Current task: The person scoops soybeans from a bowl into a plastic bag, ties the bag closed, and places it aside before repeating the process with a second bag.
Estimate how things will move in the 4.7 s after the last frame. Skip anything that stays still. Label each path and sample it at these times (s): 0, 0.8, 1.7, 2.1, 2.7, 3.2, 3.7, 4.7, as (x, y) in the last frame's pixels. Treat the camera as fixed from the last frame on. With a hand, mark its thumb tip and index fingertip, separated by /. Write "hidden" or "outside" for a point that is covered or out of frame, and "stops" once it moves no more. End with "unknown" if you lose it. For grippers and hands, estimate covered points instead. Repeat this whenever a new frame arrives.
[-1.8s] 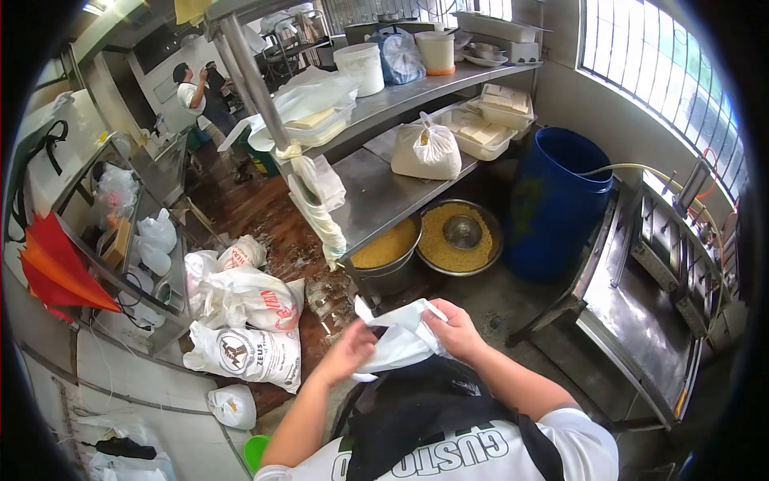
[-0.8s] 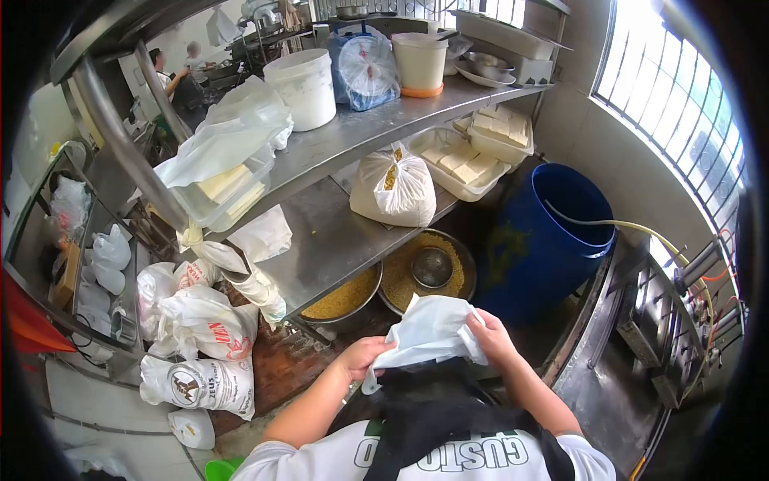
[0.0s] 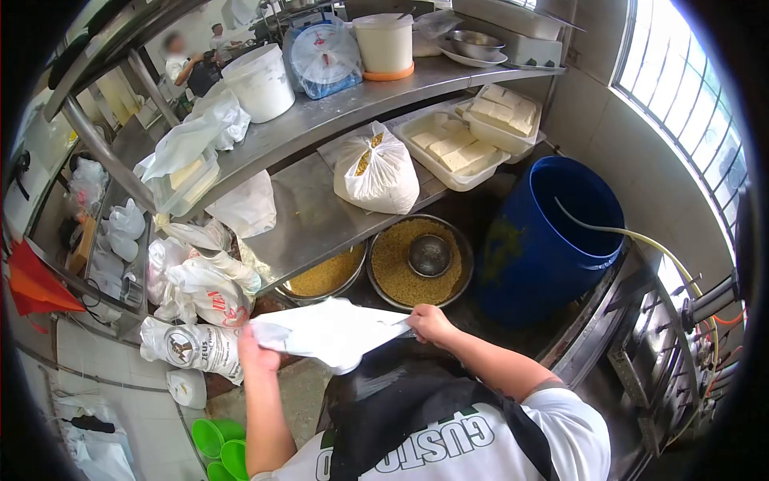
white plastic bag: (330, 332) (373, 326) (384, 331) (382, 336) (272, 221) (282, 279) (277, 274) (297, 232)
left hand: (255, 317)/(263, 309) (310, 325)/(305, 313) (323, 357)/(321, 352) (316, 345)/(321, 339) (219, 255)/(223, 253) (261, 318)/(269, 315) (259, 305)/(261, 303) (256, 252)/(261, 255)
right hand: (407, 317)/(411, 322) (419, 349)/(408, 332) (437, 294)/(432, 288) (437, 288)/(437, 287) (422, 289)/(425, 288) (316, 223)/(317, 218) (328, 239)/(326, 235) (328, 204)/(327, 198)

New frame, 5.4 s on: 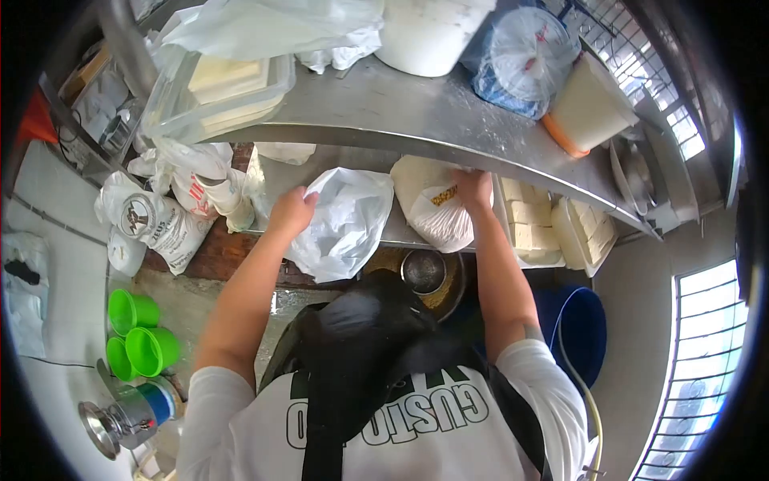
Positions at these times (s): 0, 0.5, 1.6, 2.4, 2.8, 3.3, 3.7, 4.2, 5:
white plastic bag: (341, 220) (337, 204) (330, 192) (308, 197) (298, 213) (268, 236) (299, 220) (323, 220) (329, 226)
knotted white bag of soybeans: (435, 204) (420, 226) (355, 271) (342, 254) (338, 246) (318, 210) (337, 210) stops
left hand: (318, 194)/(304, 192) (318, 183)/(307, 179) (416, 217)/(414, 214) (305, 261)/(302, 260) (304, 279)/(306, 275) (250, 239)/(259, 242) (269, 204)/(269, 216) (320, 252)/(321, 252) (307, 239)/(316, 238)
right hand: (456, 166)/(468, 157) (466, 178)/(471, 173) (349, 234)/(345, 213) (344, 212)/(348, 209) (357, 185)/(366, 179) (389, 126)/(386, 118) (409, 125)/(406, 121) (381, 159)/(381, 155) (413, 134)/(407, 134)

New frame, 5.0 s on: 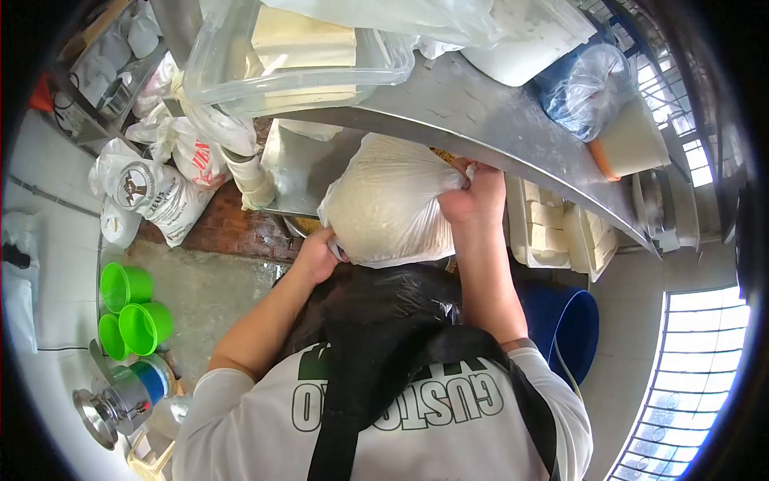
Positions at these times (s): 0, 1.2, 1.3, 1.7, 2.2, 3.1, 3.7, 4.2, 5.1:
white plastic bag: (373, 216) (390, 227) (392, 226) (421, 229) (413, 209) (399, 211) (391, 213) (385, 209) (386, 218)
knotted white bag of soybeans: (390, 202) (392, 201) (391, 200) (390, 219) (402, 192) (394, 206) (394, 206) (394, 206) (398, 215)
left hand: (338, 225)/(347, 224) (335, 169)/(330, 170) (339, 179)/(333, 178) (348, 196)/(344, 201) (338, 175)/(335, 185) (353, 196)/(340, 185) (402, 167)/(406, 151) (381, 170)/(382, 165) (398, 184)/(399, 171)
right hand: (480, 137)/(474, 137) (472, 150)/(475, 150) (464, 167)/(466, 167) (414, 200)/(421, 194) (388, 187)/(393, 181) (456, 193)/(463, 185) (407, 177)/(408, 147) (408, 207)/(403, 196) (401, 180)/(408, 175)

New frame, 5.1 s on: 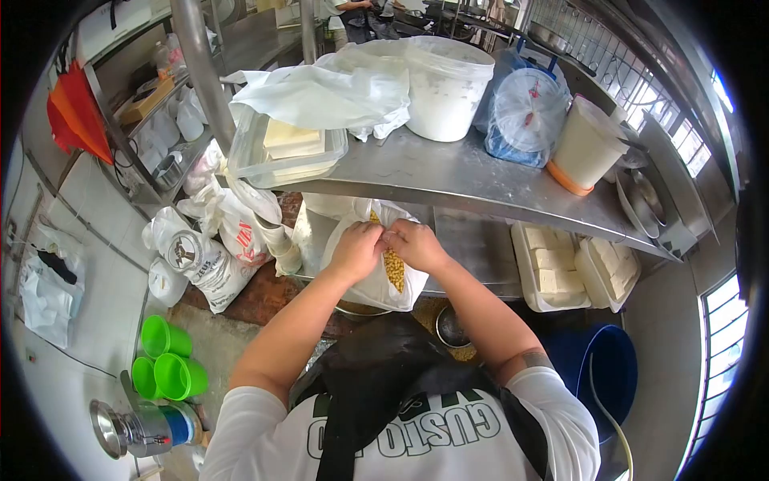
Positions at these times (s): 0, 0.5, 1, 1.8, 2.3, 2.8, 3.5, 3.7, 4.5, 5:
white plastic bag: (377, 267) (379, 260) (375, 266) (380, 284) (319, 333) (246, 303) (177, 307) (167, 294) (158, 268) (157, 273)
knotted white bag of soybeans: (387, 265) (385, 258) (384, 263) (369, 305) (297, 351) (230, 310) (168, 302) (160, 292) (152, 265) (155, 269)
left hand: (384, 240)/(384, 229) (375, 236)/(377, 232) (381, 234)/(379, 233) (223, 432)/(225, 434) (167, 401)/(171, 405) (158, 396)/(159, 402) (121, 354)/(124, 359) (122, 359)/(125, 363) (115, 337)/(117, 341) (117, 309)/(119, 312)
right hand: (385, 235)/(393, 232) (414, 235)/(410, 218) (381, 246)/(377, 222) (356, 296)/(369, 288) (265, 349)/(278, 346) (199, 297)/(211, 294) (134, 281)/(140, 278) (131, 276)/(136, 273) (123, 269)/(124, 267) (124, 294)/(126, 292)

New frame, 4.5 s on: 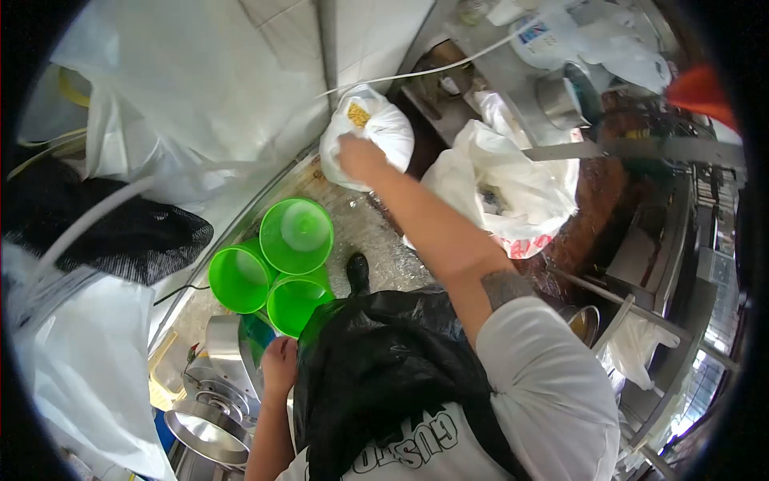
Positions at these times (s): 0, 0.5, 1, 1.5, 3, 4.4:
white plastic bag: hidden hidden hidden hidden (474, 461) outside
left hand: (291, 340)/(290, 340) (394, 374)/(385, 367) (445, 447)/(445, 439) (360, 434)/(345, 417) outside outside
right hand: (340, 152)/(340, 142) (481, 408)/(480, 398) (496, 464)/(495, 460) outside/(485, 478) outside/(483, 479) outside

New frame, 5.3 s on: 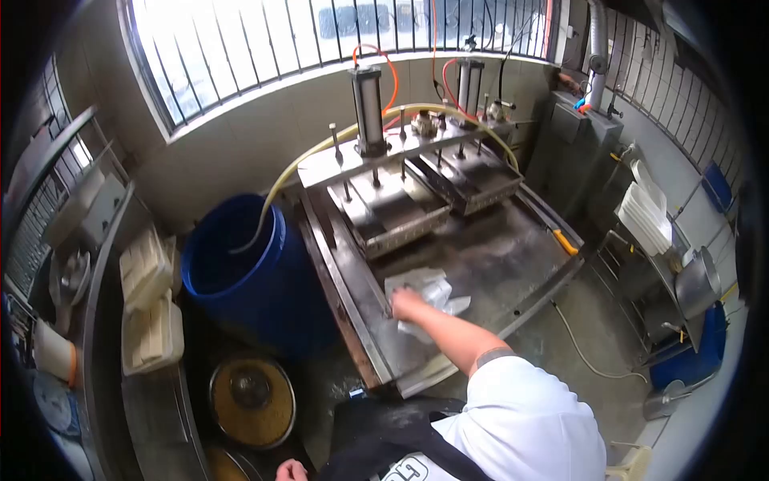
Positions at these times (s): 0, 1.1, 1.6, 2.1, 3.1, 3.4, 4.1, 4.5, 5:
white plastic bag: (427, 301) hidden (379, 332) (379, 332) hidden hidden hidden hidden hidden
steel colander: (249, 386) (249, 386) (249, 386) (249, 386) (222, 405) (168, 417) (175, 417) stops
steel basin of soybeans in water: (231, 465) (231, 465) (231, 465) (231, 465) (231, 465) outside outside (255, 480) (265, 447)
left hand: (300, 465)/(298, 461) outside outside outside outside outside outside outside outside
right hand: (395, 304)/(397, 298) (308, 447)/(305, 440) (273, 475)/(276, 469) (264, 429)/(268, 422) (234, 393)/(236, 388) (174, 405)/(178, 406) (200, 444)/(202, 441) (203, 435)/(206, 432) (234, 399)/(244, 396)

